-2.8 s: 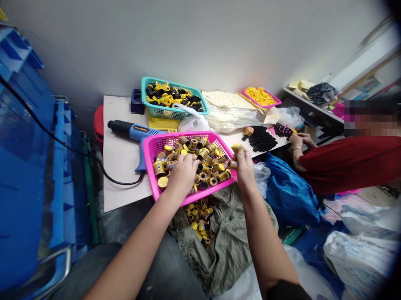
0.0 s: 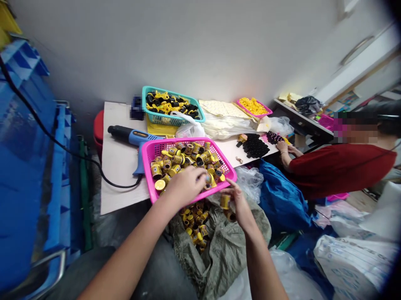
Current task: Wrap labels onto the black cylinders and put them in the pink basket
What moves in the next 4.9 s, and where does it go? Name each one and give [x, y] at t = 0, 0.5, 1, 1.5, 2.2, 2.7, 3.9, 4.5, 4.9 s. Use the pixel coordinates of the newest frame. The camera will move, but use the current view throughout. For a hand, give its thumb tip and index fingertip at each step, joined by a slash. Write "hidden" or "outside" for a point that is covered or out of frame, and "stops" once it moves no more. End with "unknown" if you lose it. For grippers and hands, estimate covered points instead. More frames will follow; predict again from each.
handful of yellow labeled cylinders: hidden [203, 163] [217, 163] [218, 174] hidden hidden hidden hidden hidden
handful of yellow labeled cylinders: hidden hidden hidden hidden [208, 175] [236, 173] hidden hidden hidden
left hand: [204, 177]/[206, 174] [193, 185]/[195, 177] [196, 179]/[194, 171] [210, 195]/[208, 192] [184, 179]/[185, 175] [189, 174]/[195, 175] [225, 200]/[221, 203] [205, 177]/[201, 172] [196, 174]/[192, 169]

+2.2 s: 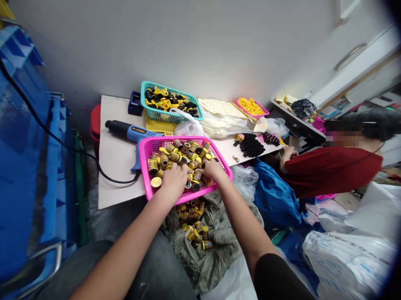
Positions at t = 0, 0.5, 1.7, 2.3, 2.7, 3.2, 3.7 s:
handful of yellow labeled cylinders: [206, 173] [233, 171] hidden hidden hidden hidden hidden
handful of yellow labeled cylinders: hidden hidden hidden hidden [212, 158] [244, 192] hidden
handful of yellow labeled cylinders: hidden hidden hidden [193, 168] [190, 168] [208, 183] hidden
left hand: [183, 176]/[184, 172] [188, 171]/[193, 172] [222, 196]/[218, 199] [203, 175]/[199, 170] [195, 172]/[191, 167] [212, 198]/[210, 186] [211, 186]/[210, 184]
right hand: [196, 171]/[202, 167] [237, 166]/[233, 163] [232, 177]/[229, 175] unknown

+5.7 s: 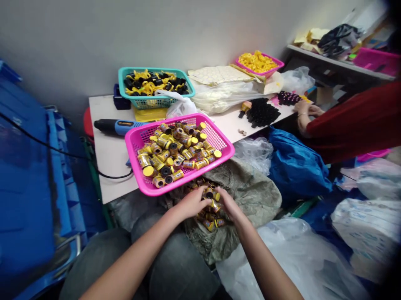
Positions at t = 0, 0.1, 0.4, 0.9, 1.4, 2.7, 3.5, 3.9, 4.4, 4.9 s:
handful of yellow labeled cylinders: hidden hidden hidden [188, 156] [201, 147] [197, 149] [226, 173] [229, 183] [240, 192] [244, 199]
handful of yellow labeled cylinders: hidden hidden hidden hidden [155, 147] [178, 165] [189, 158] [182, 157] [211, 197] hidden
yellow labeled cylinder: hidden hidden hidden hidden hidden hidden [216, 175] [217, 184] [228, 191] [232, 198]
left hand: [211, 203]/[210, 191] [212, 208]/[212, 194] [180, 171]/[176, 167] [180, 167]/[180, 162] [157, 132]/[163, 141] [183, 177]/[185, 168] [182, 155]/[199, 159] [187, 144]/[190, 157] [221, 206]/[217, 198] [240, 209]/[237, 188]

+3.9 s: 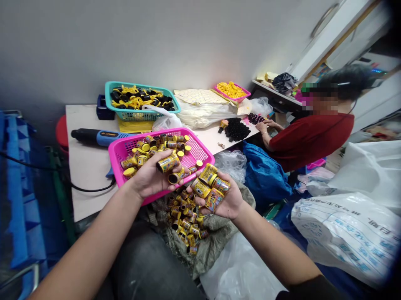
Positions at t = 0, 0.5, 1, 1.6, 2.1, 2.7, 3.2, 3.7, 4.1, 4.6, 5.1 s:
handful of yellow labeled cylinders: [210, 187] [219, 194] [223, 201] [230, 196] [205, 212] hidden hidden hidden hidden hidden hidden
handful of yellow labeled cylinders: [170, 166] [195, 202] hidden hidden hidden hidden hidden hidden hidden hidden hidden
yellow labeled cylinder: [200, 188] [210, 195] [213, 201] [208, 191] [205, 186] hidden hidden hidden hidden hidden hidden
yellow labeled cylinder: hidden hidden hidden hidden hidden hidden hidden [149, 159] [169, 179] [182, 196] [189, 209]
pair of yellow labeled cylinders: hidden hidden hidden hidden hidden hidden [175, 171] [187, 163] [201, 184] [209, 197] [209, 199]
left hand: [175, 155]/[177, 166] [203, 208]/[200, 202] [219, 209]/[217, 192] [215, 197]/[216, 187] [211, 191]/[212, 183] [197, 209]/[202, 207] [159, 179]/[154, 170] [153, 156]/[151, 156] [168, 169]/[180, 179] [186, 183]/[191, 202] [195, 202]/[197, 205]
right hand: [217, 173]/[197, 176] [225, 183]/[206, 181] [225, 190]/[204, 193] [232, 182]/[209, 182] [202, 198]/[196, 204] [224, 162]/[219, 159] [171, 172]/[179, 173] [174, 160]/[176, 164] [205, 176]/[194, 177] [216, 187]/[201, 182] [216, 189]/[201, 185]

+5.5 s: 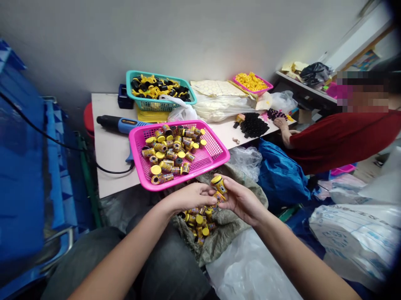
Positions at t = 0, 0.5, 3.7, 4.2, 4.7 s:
large pink plastic basket: [178, 153] [178, 153] hidden hidden outside
left hand: [222, 204]/[223, 201] [187, 181]/[184, 177] unknown
right hand: [222, 182]/[215, 177] [212, 198]/[209, 181] [194, 253]/[196, 252] [220, 204]/[221, 201] [223, 207]/[226, 204]

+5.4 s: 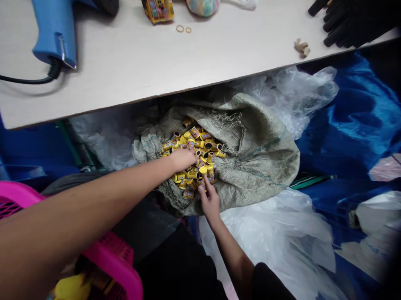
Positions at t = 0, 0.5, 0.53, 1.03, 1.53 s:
gray-green woven sack: [222, 154] [222, 154] [222, 154] [221, 157] [216, 163]
right hand: [200, 188]/[202, 176] [212, 191]/[207, 181] [211, 192]/[207, 183] [214, 149]/[218, 141] [233, 170]/[238, 159]

